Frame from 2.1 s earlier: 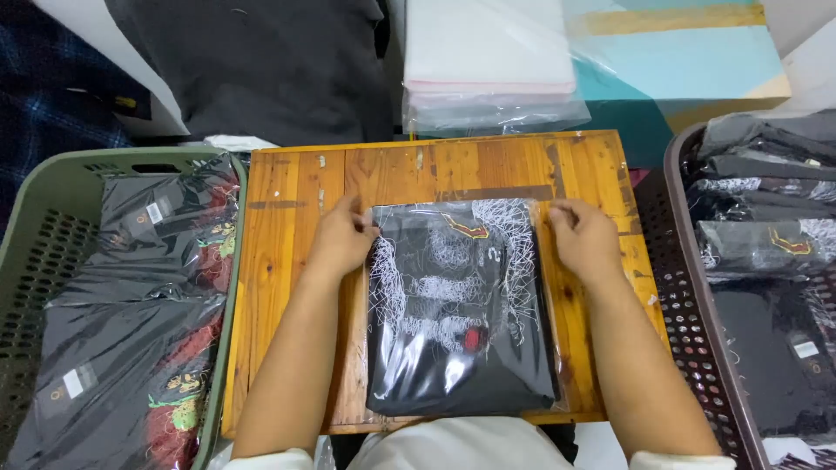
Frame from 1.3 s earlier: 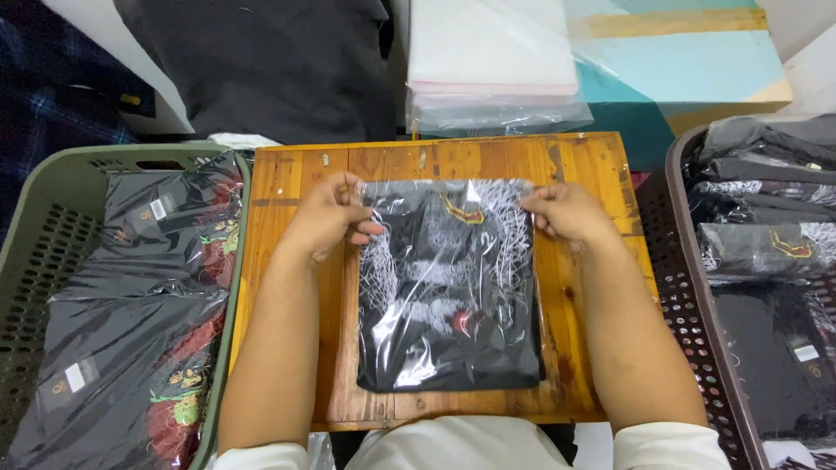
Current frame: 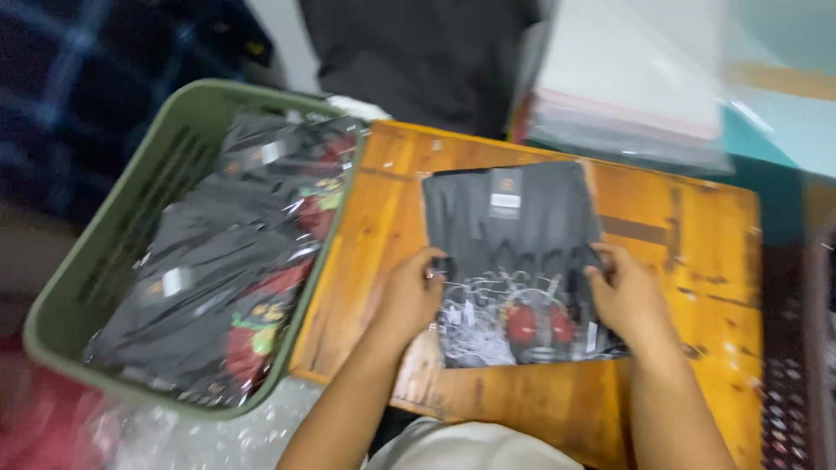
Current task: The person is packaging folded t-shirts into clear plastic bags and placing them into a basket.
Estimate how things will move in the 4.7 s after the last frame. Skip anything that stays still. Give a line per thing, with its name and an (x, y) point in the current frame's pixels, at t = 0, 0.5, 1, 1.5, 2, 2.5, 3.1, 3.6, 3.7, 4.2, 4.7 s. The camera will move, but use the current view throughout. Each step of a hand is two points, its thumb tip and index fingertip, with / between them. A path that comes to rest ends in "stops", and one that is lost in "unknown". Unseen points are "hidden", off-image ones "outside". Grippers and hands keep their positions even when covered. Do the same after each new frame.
bagged black t-shirt with red and white print: (516, 265) (396, 253) (195, 310) (238, 244) stops
folded black t-shirt with red and white print: outside outside outside outside outside outside outside outside outside (752, 374) (627, 326)
wrinkled clear plastic bag: outside outside outside outside outside outside outside outside outside (712, 365) (596, 324)
left hand: (438, 278)/(446, 258) (340, 305)/(329, 276) (201, 364)/(155, 358) (247, 368)/(188, 318) (476, 381)/(481, 328) (630, 461)/(666, 416) (646, 467)/(684, 433) (655, 469)/(685, 434) outside/(692, 434) (613, 345)/(600, 325) (518, 295)/(524, 301)
right hand: (591, 270)/(591, 248) (457, 216)/(445, 198) (264, 282)/(266, 259) (319, 305)/(301, 260) (570, 270)/(587, 233) outside (776, 464)/(762, 468) outside outside (687, 353)/(678, 357) (709, 347)/(736, 339)

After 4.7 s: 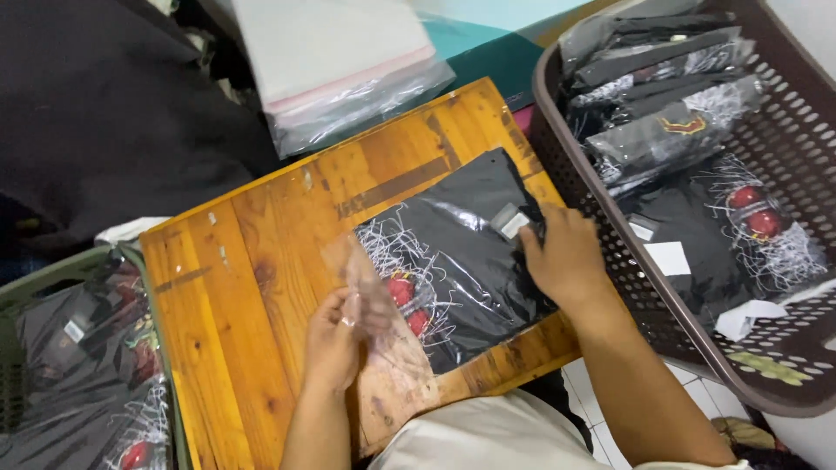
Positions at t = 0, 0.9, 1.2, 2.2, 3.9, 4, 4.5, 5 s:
folded black t-shirt with red and white print: (451, 261) (464, 260) (461, 257) (460, 258) (347, 305) stops
wrinkled clear plastic bag: (438, 272) (451, 265) (448, 261) (447, 260) (370, 335) (314, 388) outside outside
left hand: (360, 298)/(372, 296) (380, 299)/(383, 304) (380, 287)/(372, 289) (405, 286)/(382, 280) outside/(267, 347) (325, 438)/(282, 364) outside outside
right hand: (524, 227)/(545, 203) (539, 220)/(534, 221) (544, 229)/(540, 230) (535, 230)/(534, 229) (424, 343)/(428, 328) (338, 453)/(320, 407) outside outside

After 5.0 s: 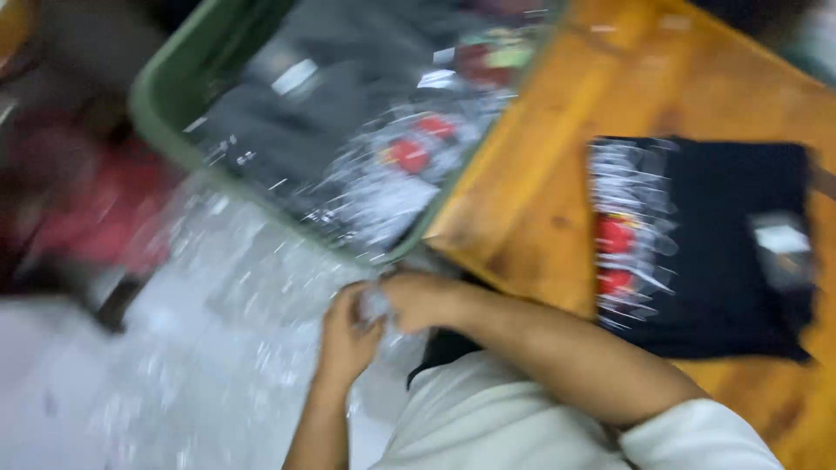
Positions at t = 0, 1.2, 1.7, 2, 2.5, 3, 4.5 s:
folded black t-shirt with red and white print: (699, 245) (647, 254) (653, 240) (653, 240) (653, 240) (653, 240) (663, 264)
smooth clear plastic bag: outside outside outside outside outside outside (789, 207)
right hand: (391, 314)/(390, 308) (719, 267)/(756, 233) outside outside outside outside outside

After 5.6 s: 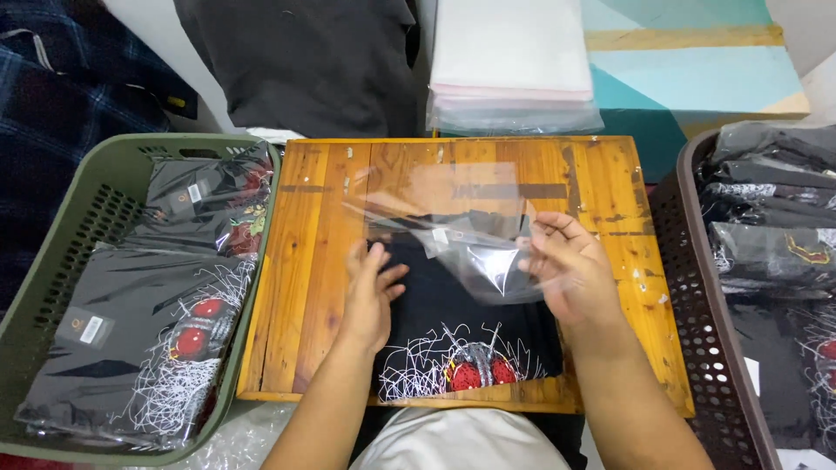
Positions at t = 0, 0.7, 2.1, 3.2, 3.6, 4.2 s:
folded black t-shirt with red and white print: (468, 311) (462, 307) (456, 303) (485, 286) stops
smooth clear plastic bag: (451, 228) (458, 211) (416, 189) (493, 178) (506, 192) (491, 193)
left hand: (386, 249)/(370, 241) (395, 265)/(393, 257) (394, 288)/(346, 244) (444, 328)/(450, 279) (459, 302)/(467, 246) (403, 258)/(410, 208)
right hand: (540, 237)/(542, 217) (534, 223)/(547, 193) (494, 264)/(519, 258) (477, 229)/(493, 198) (474, 291)/(500, 263) (475, 311)/(487, 296)

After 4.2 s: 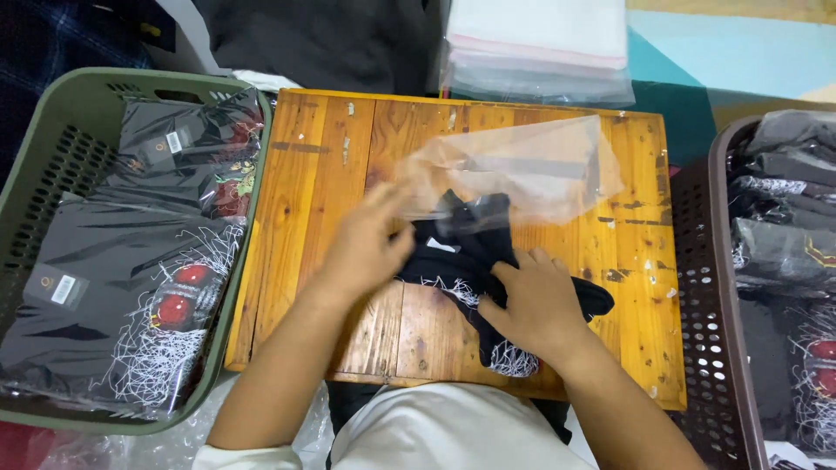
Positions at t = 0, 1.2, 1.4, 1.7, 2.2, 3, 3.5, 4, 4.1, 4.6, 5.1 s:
folded black t-shirt with red and white print: (486, 272) (669, 210) (555, 241) (541, 248) (535, 247) (535, 250) (539, 247) (595, 229) (613, 232) (550, 264) (531, 256)
smooth clear plastic bag: (509, 172) (485, 209) (465, 202) (437, 210) (422, 213) (407, 203) (410, 201) (408, 185) (392, 172) (384, 169) (380, 167)
left hand: (408, 238)/(420, 184) (442, 243)/(417, 219) (418, 233)/(413, 218) (388, 222)/(388, 219) (360, 237)/(371, 230) (387, 227)/(395, 223) (436, 343)/(444, 290) (440, 241)/(445, 240) (438, 229)/(445, 224) (436, 226)/(446, 217) (424, 213)/(438, 211)
right hand: (480, 297)/(492, 280) (642, 261)/(674, 251) (550, 276)/(573, 260) (536, 278)/(552, 263) (533, 275)/(546, 256) (529, 276)/(543, 253) (537, 270)/(546, 247) (604, 289)/(616, 261) (616, 297)/(630, 259) (557, 301)/(541, 244) (544, 290)/(519, 240)

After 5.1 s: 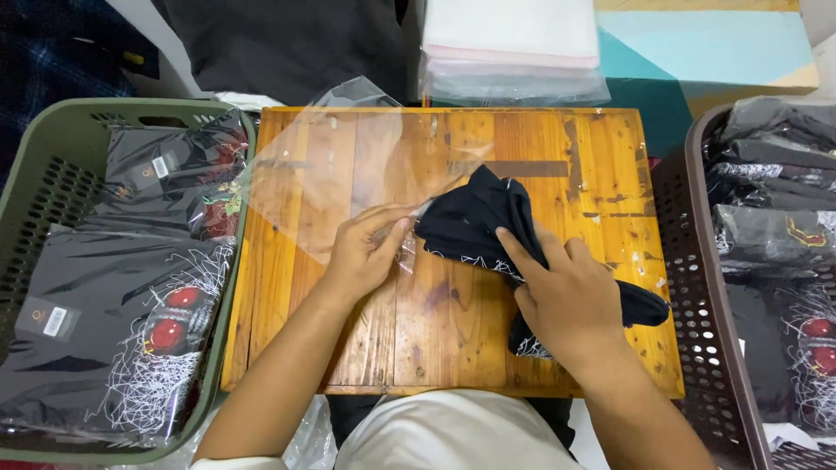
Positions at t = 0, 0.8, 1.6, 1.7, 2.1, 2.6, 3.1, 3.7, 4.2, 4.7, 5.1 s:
folded black t-shirt with red and white print: (516, 255) (490, 262) (502, 265) (502, 265) (490, 264) (472, 259) (458, 279) (456, 278) (461, 276) (466, 272) (469, 274)
smooth clear plastic bag: (359, 176) (356, 171) (355, 185) (352, 186) (378, 171) (389, 174) (386, 182) (390, 185) (418, 190) (437, 188) (438, 178)
left hand: (407, 219)/(420, 216) (421, 219)/(430, 214) (443, 224)/(440, 208) (440, 208)/(444, 193) (451, 223)/(476, 190) (460, 252)/(484, 223) (439, 261)/(454, 228) (457, 309)/(461, 241) (388, 250)/(337, 224) (402, 221)/(351, 213) (416, 220)/(385, 197)
right hand: (530, 287)/(502, 239) (490, 275)/(464, 225) (472, 297)/(469, 228) (481, 287)/(471, 225) (491, 273)/(458, 222) (462, 256)/(459, 188) (461, 249)/(489, 201) (502, 228)/(511, 229) (517, 222)/(530, 236) (539, 254)/(562, 265) (491, 205)/(528, 181)

